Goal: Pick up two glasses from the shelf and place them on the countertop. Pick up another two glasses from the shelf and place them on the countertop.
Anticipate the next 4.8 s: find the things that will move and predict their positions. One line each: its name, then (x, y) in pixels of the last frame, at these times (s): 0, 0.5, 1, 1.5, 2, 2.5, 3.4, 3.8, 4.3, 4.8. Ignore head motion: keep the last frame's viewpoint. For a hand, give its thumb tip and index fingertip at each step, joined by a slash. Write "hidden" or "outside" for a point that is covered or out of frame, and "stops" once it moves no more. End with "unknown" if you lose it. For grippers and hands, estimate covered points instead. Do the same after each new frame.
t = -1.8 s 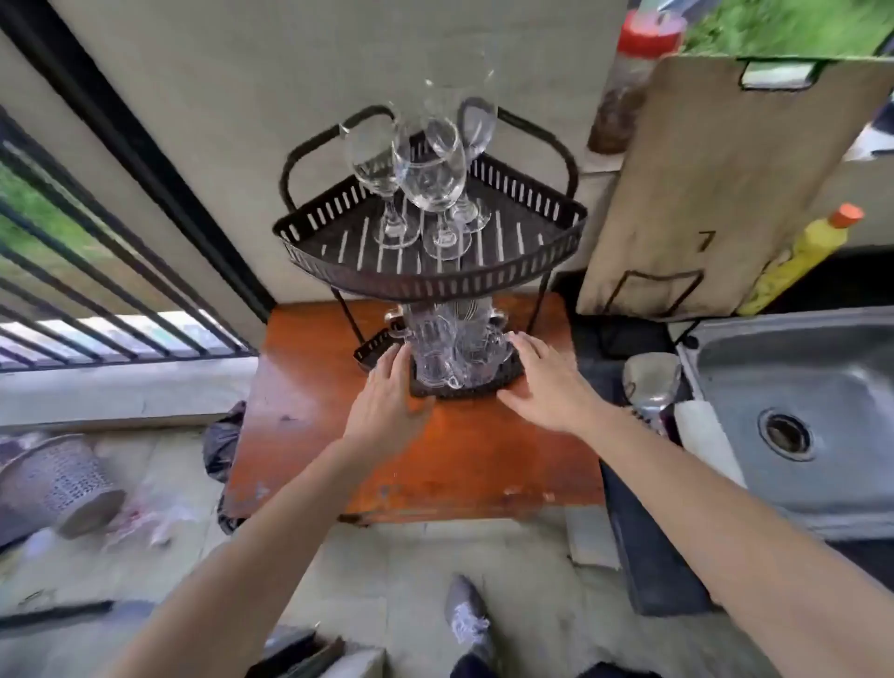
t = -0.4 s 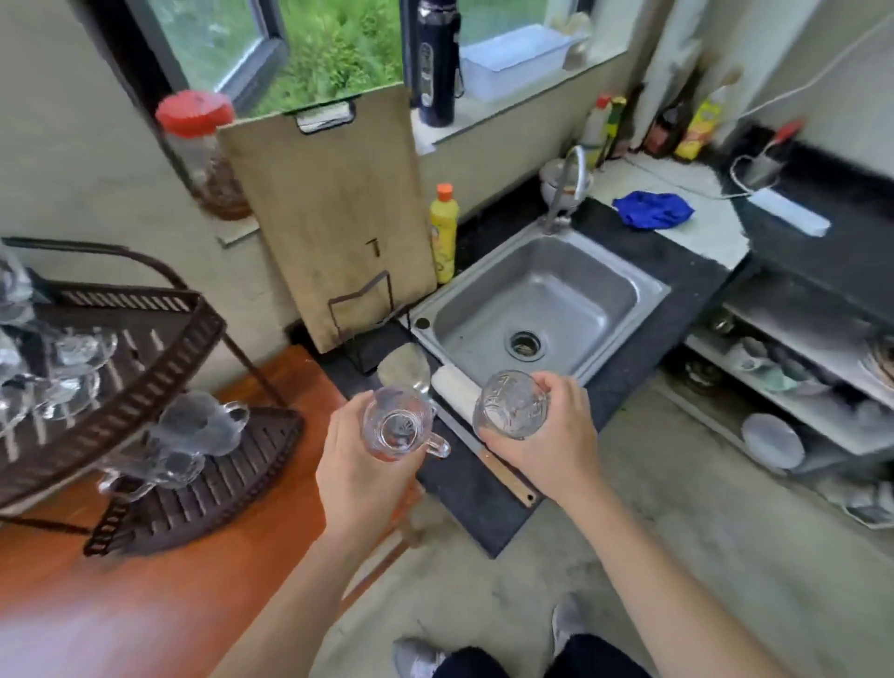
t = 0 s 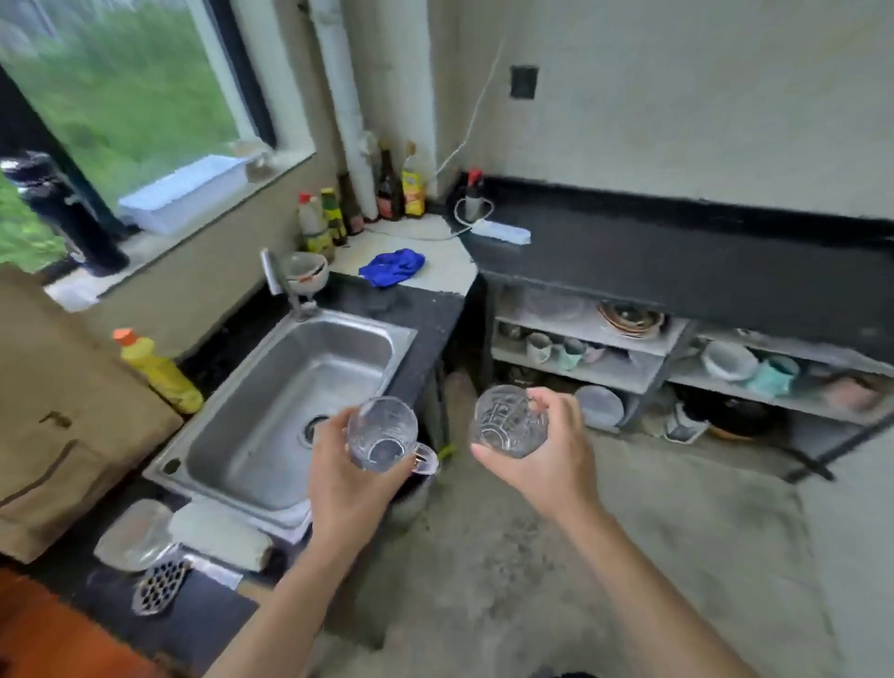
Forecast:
flared clear glass mug: (383, 435) (733, 330) outside outside outside (861, 187) (868, 188) outside hidden hidden
grid-patterned glass mug: (508, 421) (849, 369) outside outside outside (893, 208) (893, 208) hidden hidden hidden
left hand: (422, 456)/(370, 411) (736, 369)/(706, 311) outside/(881, 247) outside (892, 205)/(864, 184) (862, 206)/(842, 193) (867, 211)/(839, 190) (842, 134)/(823, 117) (776, 145)/(746, 126) (879, 432)/outside
right hand: (475, 452)/(523, 393) (804, 381)/(873, 354) outside outside outside (874, 206)/outside outside outside (791, 111)/(768, 100) (721, 281)/(653, 246)

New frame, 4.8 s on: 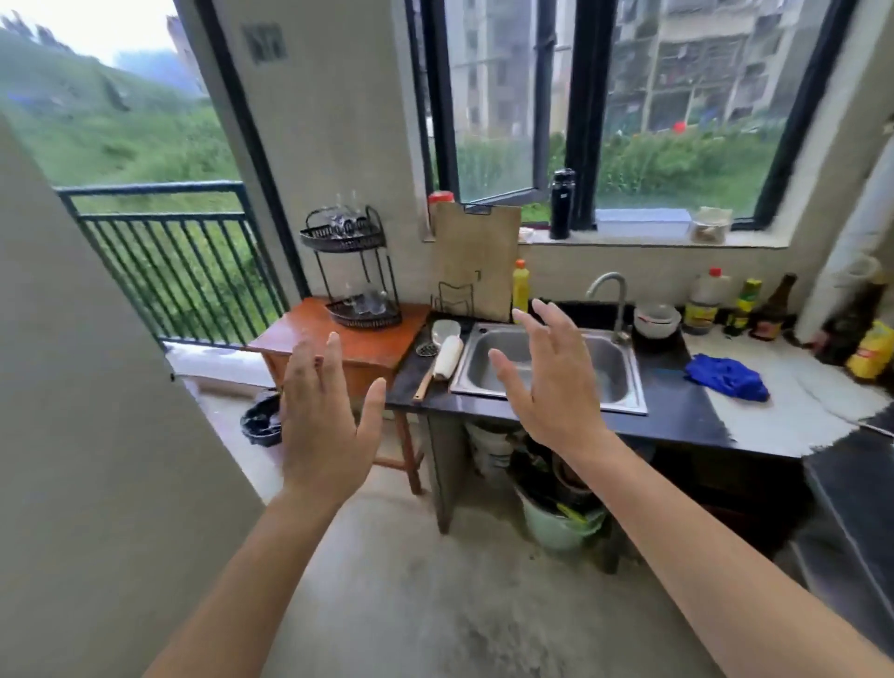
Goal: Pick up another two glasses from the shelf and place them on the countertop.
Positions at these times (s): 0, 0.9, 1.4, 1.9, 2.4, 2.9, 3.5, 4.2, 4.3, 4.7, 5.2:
paneled clear glass mug: hidden (353, 290) (353, 290) (353, 290) (352, 286) (336, 277) (372, 278) (451, 429) (484, 472) outside hidden
ribbed frosted glass mug: hidden (371, 294) (371, 294) (371, 294) (373, 290) (362, 284) (377, 296) (435, 508) (463, 559) outside hidden
left hand: (377, 381)/(332, 338) (305, 280)/(289, 265) (324, 275)/(318, 265) (347, 291)/(340, 286) (356, 293)/(347, 289) (343, 287)/(338, 278) (368, 292)/(381, 271) (437, 462)/(461, 415) (467, 503)/(498, 453) outside unknown
right hand: (497, 350)/(519, 316) (344, 276)/(358, 264) (358, 277)/(372, 270) (365, 294)/(384, 287) (363, 297)/(387, 292) (355, 288)/(375, 283) (370, 302)/(388, 296) (419, 485)/(450, 565) (446, 529)/(481, 630) outside unknown

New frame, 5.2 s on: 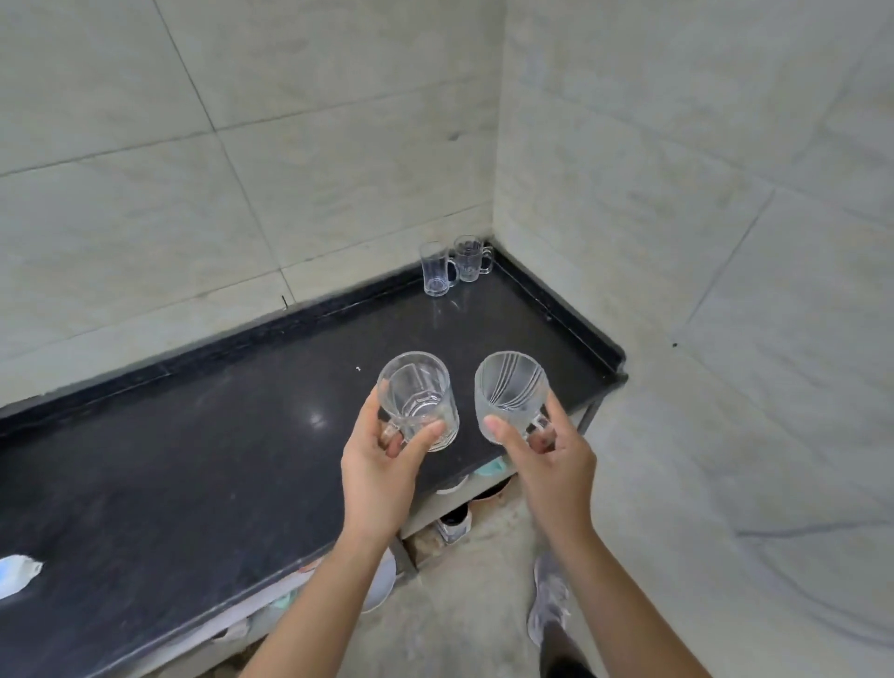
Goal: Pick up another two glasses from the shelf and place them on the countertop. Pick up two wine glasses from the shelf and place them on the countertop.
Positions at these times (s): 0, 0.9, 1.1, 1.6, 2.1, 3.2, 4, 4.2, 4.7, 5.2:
paneled clear glass mug: (419, 398) (463, 280) (464, 277) (473, 280) stops
ribbed frosted glass mug: (510, 394) (515, 281) (512, 272) (502, 270) stops
left hand: (439, 422)/(396, 374) (475, 280)/(445, 276) (477, 276)/(458, 271) (482, 281)/(460, 275) (478, 278)/(448, 268) outside unknown
right hand: (491, 421)/(539, 378) (509, 274)/(533, 273) (505, 270)/(520, 264) (499, 269)/(512, 261) (501, 268)/(521, 262) (142, 667)/(41, 602) unknown

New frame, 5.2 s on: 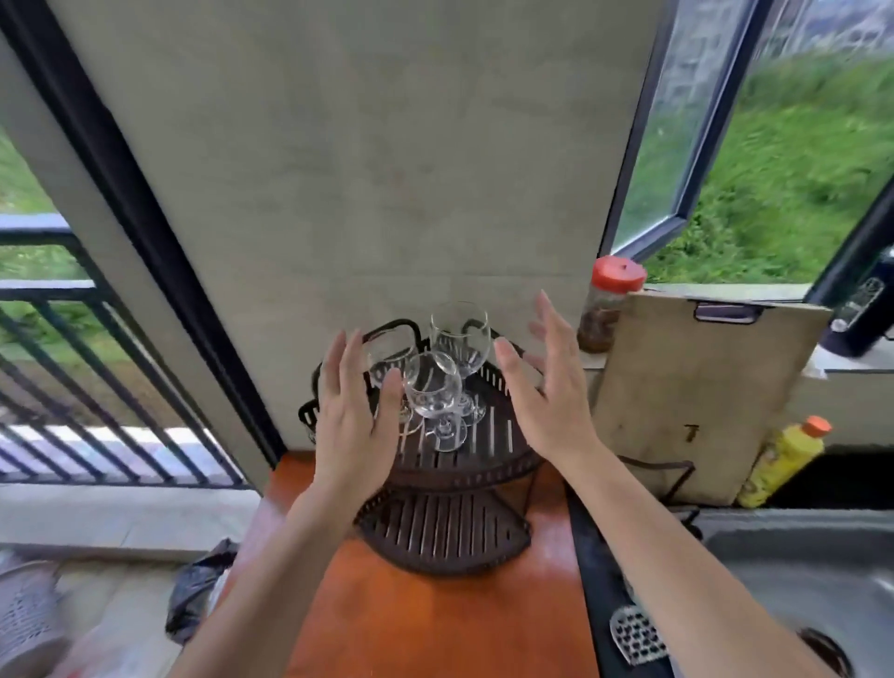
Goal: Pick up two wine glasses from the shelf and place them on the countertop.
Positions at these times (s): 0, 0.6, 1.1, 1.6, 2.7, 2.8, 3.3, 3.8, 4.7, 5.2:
small wine glass: (390, 366) (388, 367) (357, 372) (625, 478) hidden hidden hidden hidden hidden hidden
small wine glass: (434, 391) (436, 389) (491, 388) outside hidden hidden hidden hidden hidden hidden
left hand: (393, 374)/(361, 331) (399, 370)/(389, 348) (352, 370)/(342, 352) (638, 506)/(644, 463) unknown
right hand: (504, 341)/(542, 291) (419, 420)/(452, 351) (468, 410)/(515, 351) (848, 634)/outside unknown

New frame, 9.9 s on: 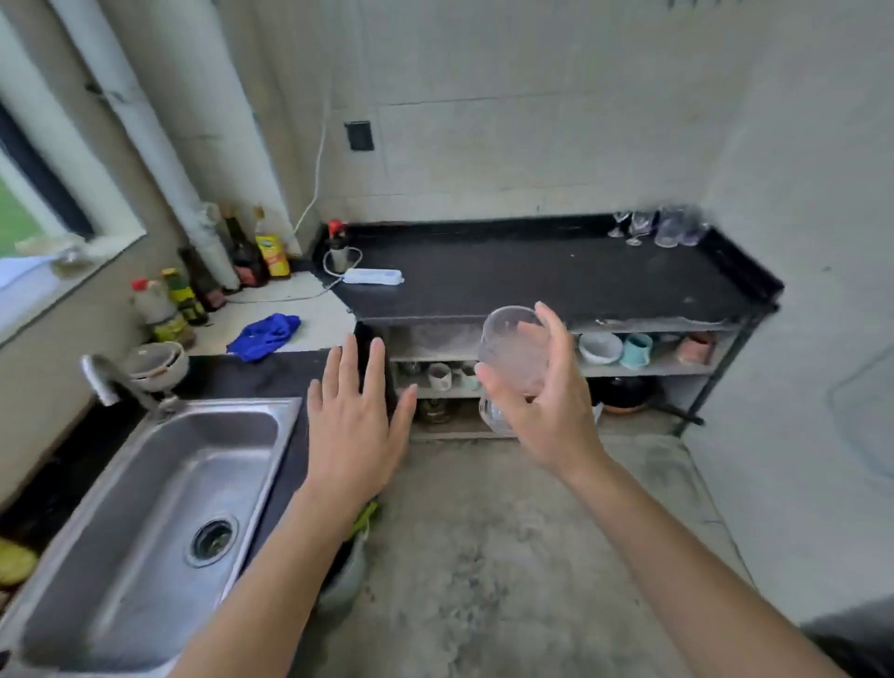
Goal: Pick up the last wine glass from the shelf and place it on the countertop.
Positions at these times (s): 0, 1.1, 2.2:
larger wine glass: (513, 358) (710, 195) (652, 230)
left hand: (411, 388)/(375, 350) (654, 198)/(642, 182) (619, 262)/(614, 255)
right hand: (480, 365)/(536, 302) (696, 176)/(731, 167) (642, 218)/(661, 215)

